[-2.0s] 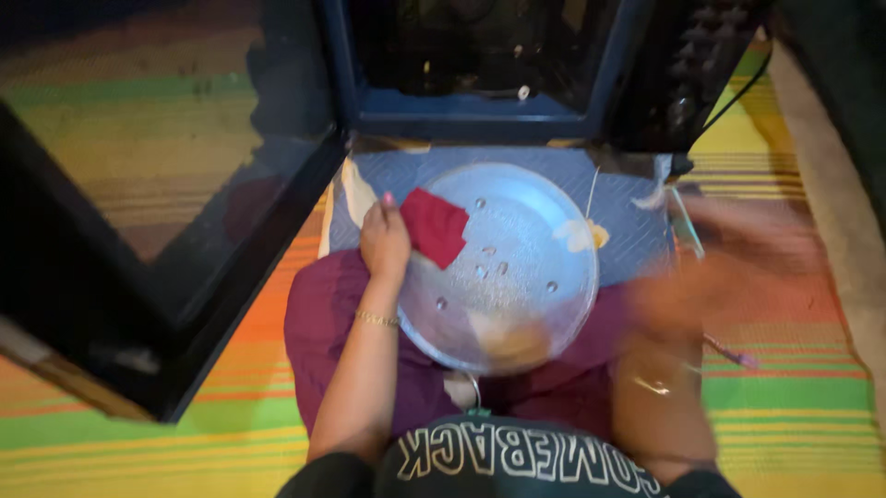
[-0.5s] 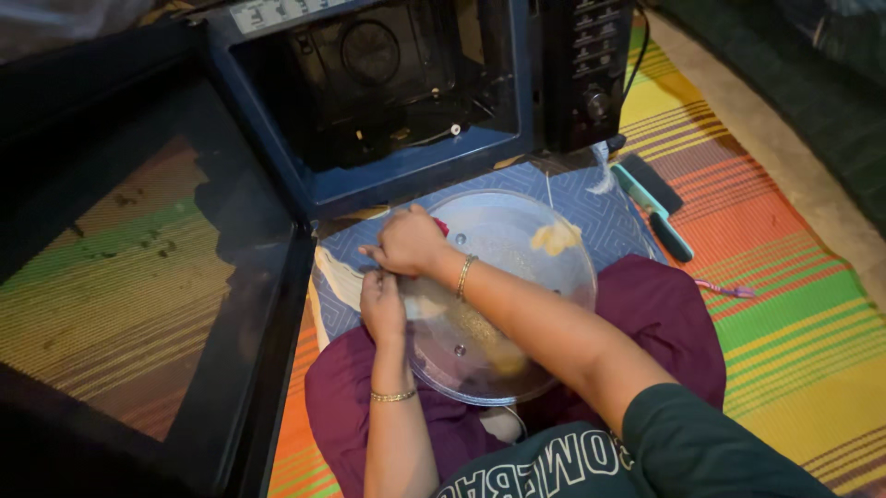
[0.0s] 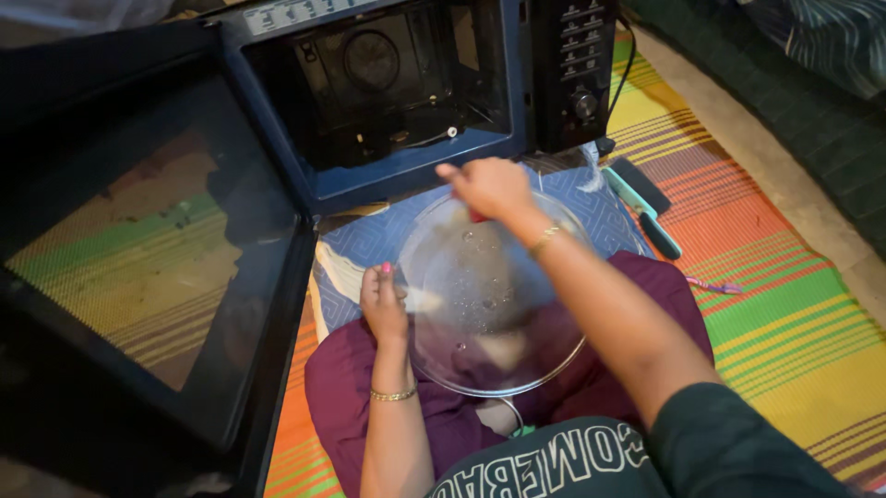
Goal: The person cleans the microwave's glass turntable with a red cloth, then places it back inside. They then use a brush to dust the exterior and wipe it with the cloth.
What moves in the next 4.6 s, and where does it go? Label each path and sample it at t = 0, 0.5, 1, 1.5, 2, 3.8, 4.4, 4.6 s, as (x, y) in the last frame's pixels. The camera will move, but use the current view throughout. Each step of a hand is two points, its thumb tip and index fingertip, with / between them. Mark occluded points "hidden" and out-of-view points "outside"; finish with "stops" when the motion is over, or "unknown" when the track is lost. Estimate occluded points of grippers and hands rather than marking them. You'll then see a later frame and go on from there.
round glass turntable plate: (496, 290) (500, 317) (493, 281) (445, 228) (486, 207) (514, 228) (522, 219) (518, 226)
red cloth: (478, 212) (543, 240) (562, 211) (451, 200) (448, 236) (440, 198) (447, 184) (439, 194)
left hand: (386, 266)/(393, 275) (402, 265)/(410, 278) (354, 272)/(374, 283) (361, 271)/(373, 273) (390, 274)/(374, 260) (462, 329)/(452, 329) (407, 334)/(403, 338) (579, 356)/(573, 350)
right hand: (440, 172)/(463, 204) (531, 218)/(548, 224) (526, 199)/(564, 204) (313, 269)/(362, 250) (334, 275)/(372, 275) (410, 216)/(444, 192) (417, 198)/(451, 185) (417, 209)/(448, 191)

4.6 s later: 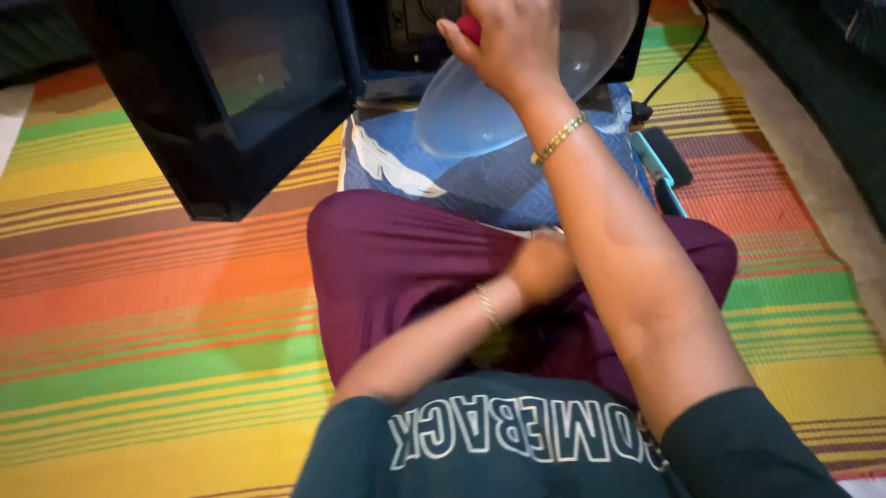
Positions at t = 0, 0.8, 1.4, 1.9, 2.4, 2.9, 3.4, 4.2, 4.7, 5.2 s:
round glass turntable plate: (526, 69) (522, 60) (504, 29) (493, 51) (491, 43) (492, 53) (499, 56) (504, 116) (494, 118) (485, 61)
red cloth: (469, 28) (482, 12) outside outside outside outside outside (566, 130) (598, 75) outside
left hand: (565, 257)/(562, 254) (536, 241)/(530, 242) (433, 120)/(400, 106) (428, 131)/(424, 126) (434, 128)/(429, 125) (436, 132)/(429, 127) (437, 135)/(430, 132) (426, 149)/(420, 144) (413, 162)/(409, 154) (412, 132)/(402, 119)
right hand: (448, 30)/(476, 20) (459, 3)/(486, 2) outside outside outside outside outside (606, 94)/(586, 82) (636, 30)/(604, 59) outside

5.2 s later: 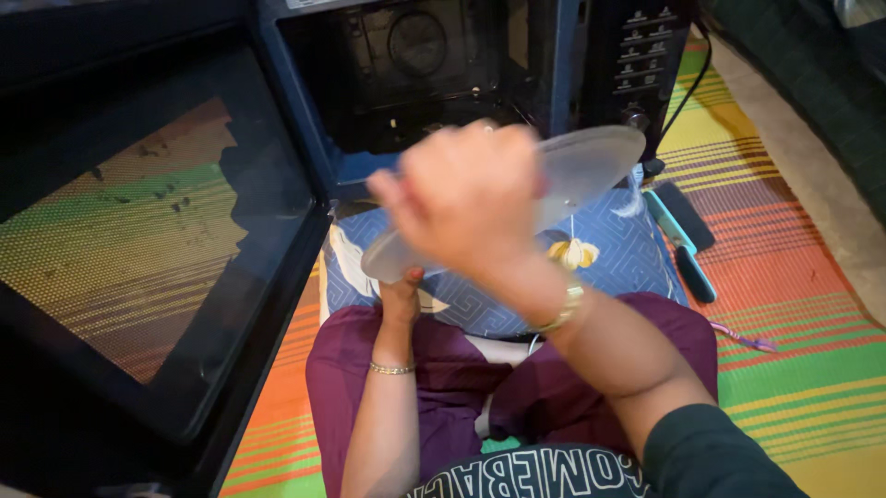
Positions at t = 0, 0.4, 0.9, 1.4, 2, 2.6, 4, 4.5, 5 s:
round glass turntable plate: (505, 202) (515, 200) (520, 187) (519, 188) (519, 192) (509, 194) (516, 289) (502, 319) (450, 332)
red cloth: (537, 180) (467, 212) (474, 143) (536, 117) (577, 123) (613, 176) (571, 226) (550, 212) (524, 243)
left hand: (416, 263)/(398, 232) (421, 211)/(392, 211) (438, 251)/(430, 242) (443, 256)/(440, 243) (440, 258)/(431, 242) (425, 265)/(412, 238) (390, 252)/(382, 224) (363, 278)/(372, 268) (315, 298)/(325, 238)
right hand: (379, 185)/(427, 190) (340, 238)/(377, 239) (431, 119)/(476, 132) (516, 85)/(538, 99) (585, 76)/(592, 100) (663, 122)/(623, 125) (612, 199)/(582, 211) (587, 197)/(535, 175) (530, 239)/(495, 231)

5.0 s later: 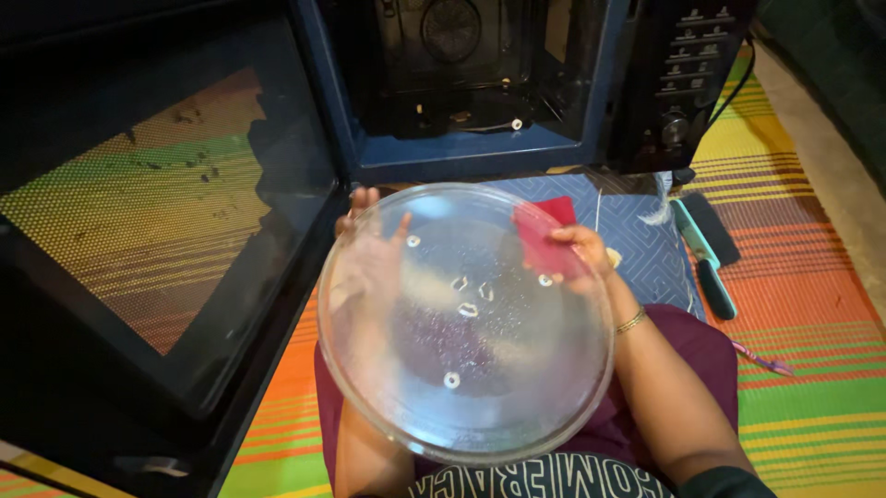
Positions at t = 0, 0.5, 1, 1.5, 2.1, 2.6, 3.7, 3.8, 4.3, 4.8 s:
round glass turntable plate: (467, 318) (458, 251) (479, 230) (490, 195) (478, 194) (527, 215) (525, 231) (518, 220) (495, 201) (485, 201)
red cloth: (550, 235) (565, 211) (596, 198) (613, 192) (561, 235) (593, 208) (630, 186) (621, 189) (591, 199) (575, 209)
left hand: (336, 271)/(350, 210) (379, 232)/(443, 201) (387, 228)/(466, 211) (391, 247)/(418, 198) (393, 269)/(395, 197) (408, 274)/(435, 207) (410, 276)/(415, 217) (402, 271)/(408, 215) (394, 260)/(390, 206) (395, 258)/(387, 209)
right hand: (556, 231)/(520, 220) (568, 223)/(544, 214) (591, 213)/(574, 202) (603, 204)/(584, 188) (590, 220)/(547, 208) (663, 195)/(575, 164) (727, 181)/(631, 135) (710, 184)/(615, 139) (662, 191)/(575, 159) (621, 190)/(568, 175)

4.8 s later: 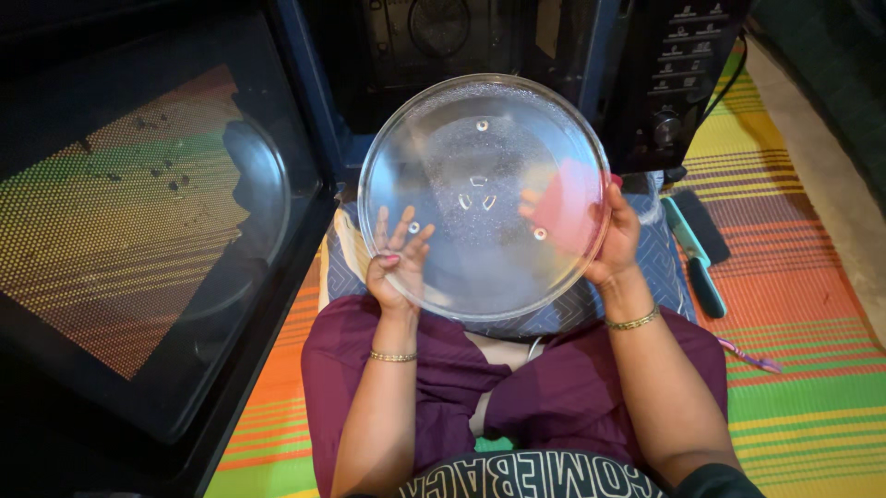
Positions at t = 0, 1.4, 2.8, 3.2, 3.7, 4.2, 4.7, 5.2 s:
round glass turntable plate: (482, 198) (445, 111) (448, 111) (446, 108) (445, 108) (437, 113) stops
red cloth: (572, 205) (513, 141) (489, 132) (491, 131) (499, 131) (506, 143) (517, 148) (526, 221)
left hand: (392, 256)/(384, 207) (372, 219)/(407, 197) (384, 220)/(411, 209) (385, 223)/(411, 213) (386, 223)/(411, 214) (386, 222)/(412, 214) (386, 221)/(413, 212) (421, 221)/(424, 212)
right hand: (617, 185)/(565, 171) (522, 133)/(505, 115) (484, 114)/(477, 114) (483, 114)/(478, 114) (490, 107)/(486, 108) (499, 122)/(502, 122) (514, 131)/(508, 128) (502, 238)/(533, 195)

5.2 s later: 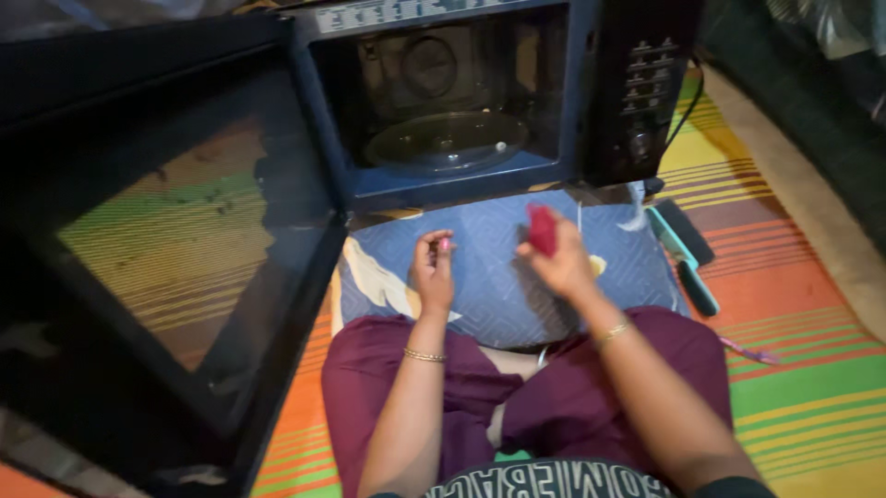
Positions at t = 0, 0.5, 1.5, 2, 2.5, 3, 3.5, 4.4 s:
round glass turntable plate: (446, 142) (446, 142) (444, 136) (448, 131) (442, 125) (442, 118) (442, 120) (447, 127)
red cloth: (543, 230) (503, 245) (492, 244) stops
left hand: (440, 239)/(442, 231) (437, 185)/(425, 166) (424, 175)/(409, 133) (404, 172)/(394, 130) (398, 172)/(390, 128) (418, 160)/(404, 115) (417, 162)/(409, 121) (401, 167)/(400, 129)
right hand: (519, 248)/(545, 207) (492, 270)/(496, 233) (460, 187)/(466, 164) (433, 176)/(456, 145) (426, 176)/(441, 155) (435, 178)/(446, 155) (437, 175)/(442, 171) (480, 132)/(488, 126)

